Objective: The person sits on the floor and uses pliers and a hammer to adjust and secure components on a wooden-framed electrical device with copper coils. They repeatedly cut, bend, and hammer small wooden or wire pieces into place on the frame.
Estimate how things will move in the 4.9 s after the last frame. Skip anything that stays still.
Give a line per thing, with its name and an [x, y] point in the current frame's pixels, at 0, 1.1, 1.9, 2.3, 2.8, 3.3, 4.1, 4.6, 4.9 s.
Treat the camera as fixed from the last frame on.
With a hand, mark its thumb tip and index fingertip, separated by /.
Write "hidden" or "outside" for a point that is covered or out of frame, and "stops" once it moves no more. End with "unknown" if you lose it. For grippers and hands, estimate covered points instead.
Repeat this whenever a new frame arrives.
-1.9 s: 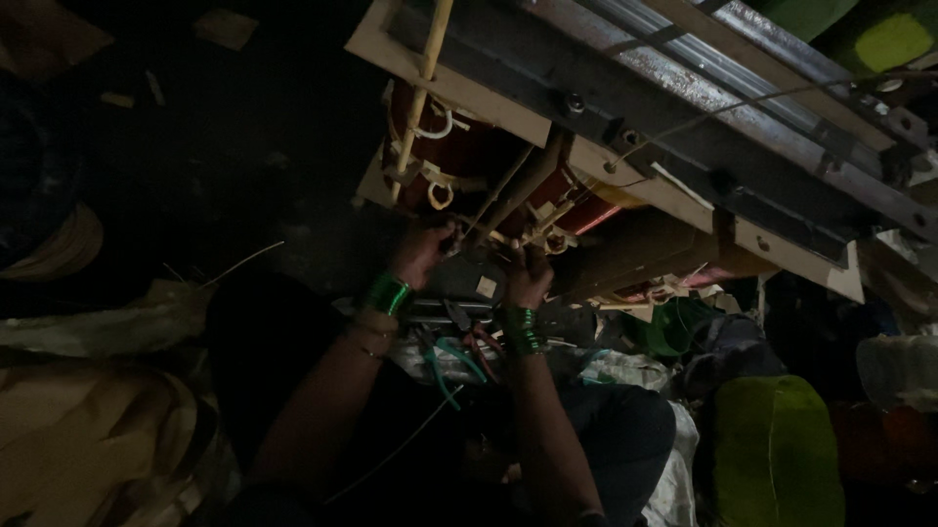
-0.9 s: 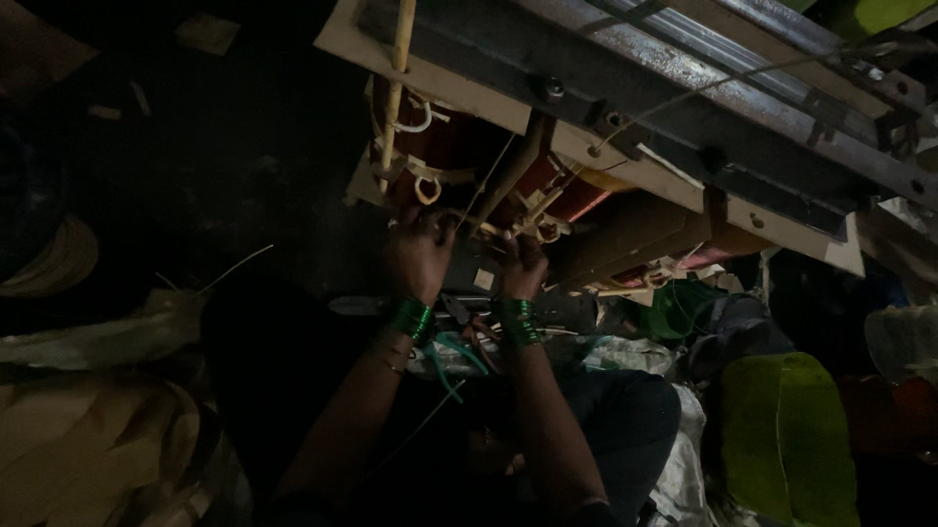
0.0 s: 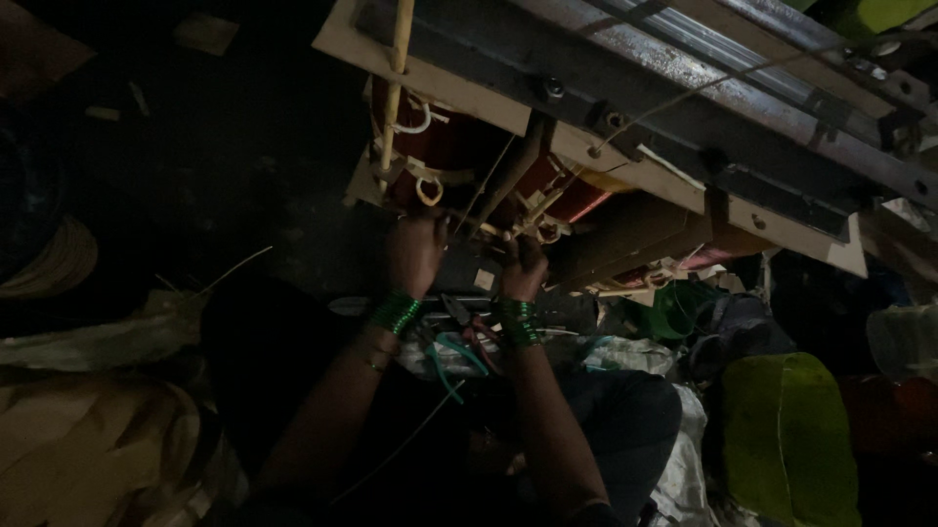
left hand: [449, 214]/[442, 222] [442, 228]/[431, 229] [434, 201]/[442, 205] [435, 204]/[436, 211] [441, 216]/[448, 208] [436, 209]/[440, 214] [440, 213]/[437, 213] [449, 218]/[435, 216] [447, 216]/[438, 224]

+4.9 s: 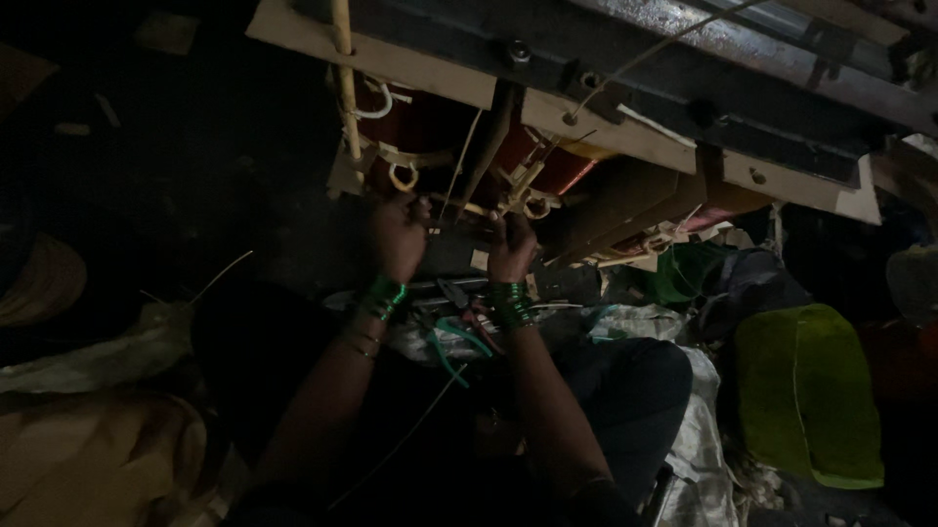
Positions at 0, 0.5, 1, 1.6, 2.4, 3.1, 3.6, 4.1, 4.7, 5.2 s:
left hand: [435, 197]/[427, 207] [434, 199]/[419, 202] [438, 193]/[431, 198] [423, 190]/[436, 195] [429, 197]/[427, 203] [421, 188]/[415, 190] [427, 197]/[438, 203] [431, 199]/[440, 209] [434, 202]/[438, 208] [427, 208]/[431, 204]
right hand: [494, 208]/[494, 212] [494, 207]/[495, 213] [492, 206]/[493, 214] [493, 209]/[492, 208] [492, 204]/[493, 213] [491, 207]/[493, 201] [493, 209]/[497, 205] [504, 216]/[504, 220] [512, 219]/[512, 222] [545, 325]/[546, 311]

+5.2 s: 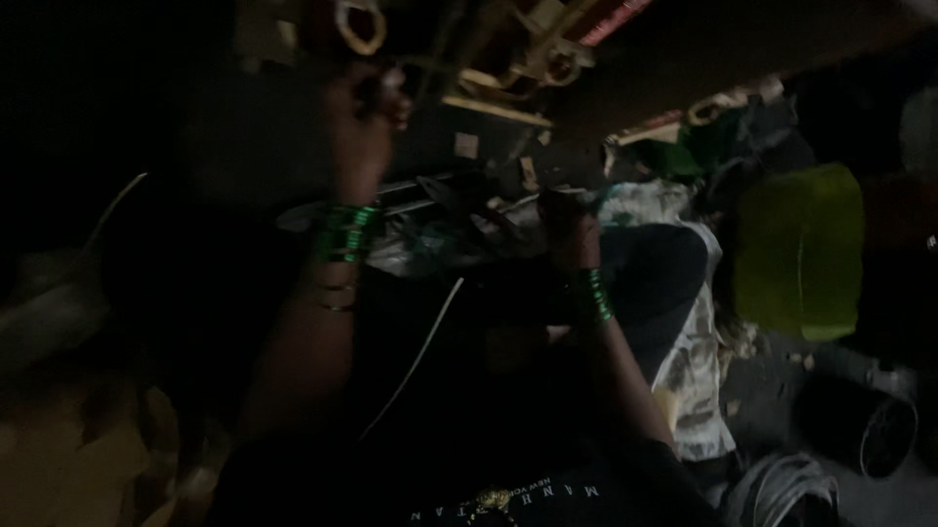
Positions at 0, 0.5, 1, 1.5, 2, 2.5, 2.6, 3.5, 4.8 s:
dark green-handled long-nose pliers: hidden hidden hidden [593, 199] hidden hidden hidden [469, 113] [486, 119]
left hand: [388, 67]/[393, 61] [383, 83]/[374, 77] [388, 81]/[408, 78] [380, 66]/[408, 72] [411, 97]/[411, 85] [424, 112]/[412, 98] [425, 108]/[413, 93] [393, 43]/[395, 27] [428, 58]/[433, 44]
right hand: [537, 209]/[538, 192] [597, 198]/[603, 186] [605, 207]/[612, 193] [612, 212]/[620, 192] [366, 173]/[358, 140] [373, 131]/[369, 100] [382, 136]/[385, 105] [464, 128]/[466, 121] [493, 145]/[480, 142]

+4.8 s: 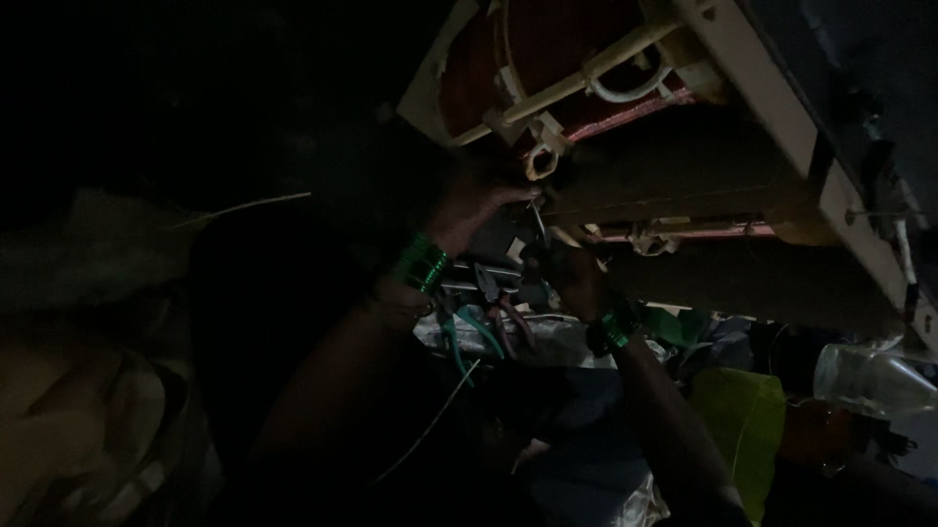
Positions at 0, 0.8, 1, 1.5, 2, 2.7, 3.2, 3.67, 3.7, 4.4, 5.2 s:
dark green-handled long-nose pliers: [544, 243] [550, 258] [561, 267] [538, 242] [553, 243] [537, 228] [544, 222] [535, 315] stops
left hand: [535, 188]/[539, 177] [526, 194]/[535, 176] [528, 185]/[542, 187] [533, 185]/[537, 167] [544, 188]/[546, 176] [532, 162]/[546, 152] [536, 157]/[544, 147] [524, 183]/[537, 159] [526, 182]/[539, 157] [529, 164]/[525, 154] [645, 315]/[630, 318]
right hand: [539, 264]/[526, 256] [561, 278]/[558, 273] [545, 293]/[547, 285] [521, 261]/[535, 245] [545, 260]/[546, 236] [508, 267]/[509, 231] [525, 255]/[514, 236] [537, 283]/[551, 252] [546, 268]/[559, 240] [571, 207]/[572, 197] [531, 312]/[535, 299]

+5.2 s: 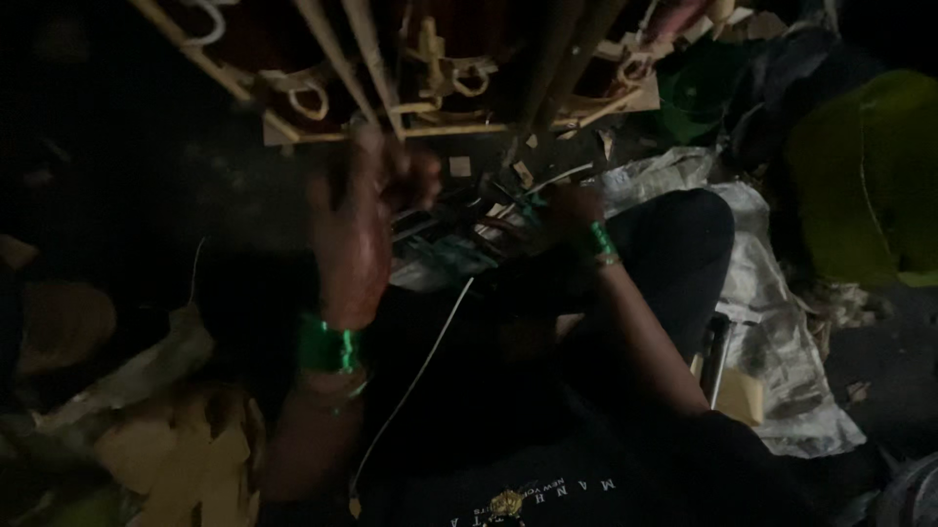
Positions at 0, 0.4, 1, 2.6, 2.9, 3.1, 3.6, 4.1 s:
teal-handled cutting pliers: hidden hidden hidden [458, 236] [478, 213] [463, 203] [451, 207] [475, 250]
thin coil lead wire: hidden [403, 108] [374, 84] [392, 47] [392, 47] [392, 47] [396, 110] [413, 28]
left hand: [367, 151]/[406, 160] [391, 196]/[400, 180] [408, 165]/[405, 158] unknown
right hand: [531, 205]/[533, 191] [467, 263]/[466, 249] [422, 269]/[425, 255] [437, 246]/[435, 220] [475, 227]/[471, 218] [461, 218]/[468, 222] [452, 228]/[448, 223] [518, 188]/[513, 152]

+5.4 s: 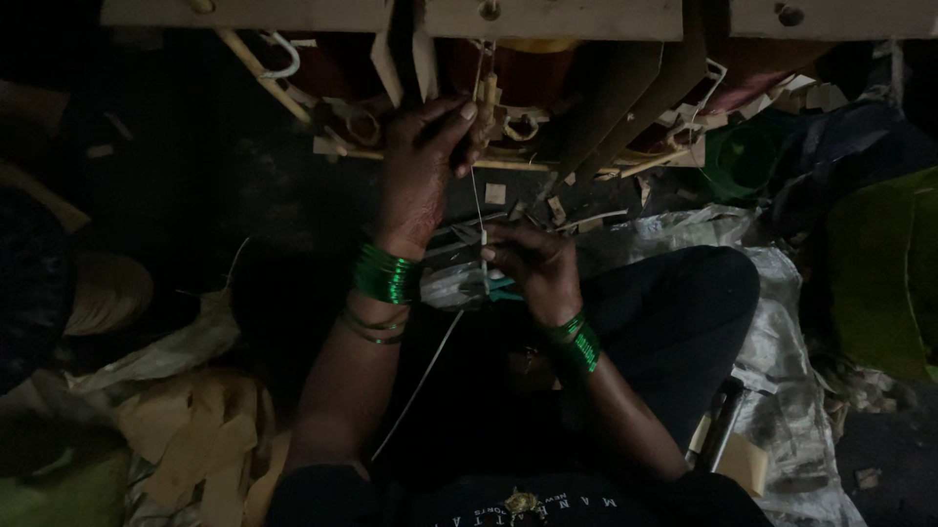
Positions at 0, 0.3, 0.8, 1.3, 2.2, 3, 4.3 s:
short white insulating sleeve: [487, 263] [489, 261] [481, 171] [486, 160] [460, 120] [471, 115] [467, 84]
thin coil lead wire: [475, 183] [476, 183] [479, 105] [481, 99] hidden hidden hidden
left hand: [468, 107]/[484, 110] [471, 107]/[488, 114] [472, 106]/[486, 101] [485, 111]/[479, 102] [490, 108]/[495, 98] [461, 129]/[478, 123] [458, 128]/[451, 102]
right hand: [486, 254]/[484, 229] [488, 251]/[485, 224] [485, 157]/[496, 141] [488, 170]/[496, 154] [538, 163]/[537, 141] [489, 182]/[478, 177] [482, 166]/[481, 142]

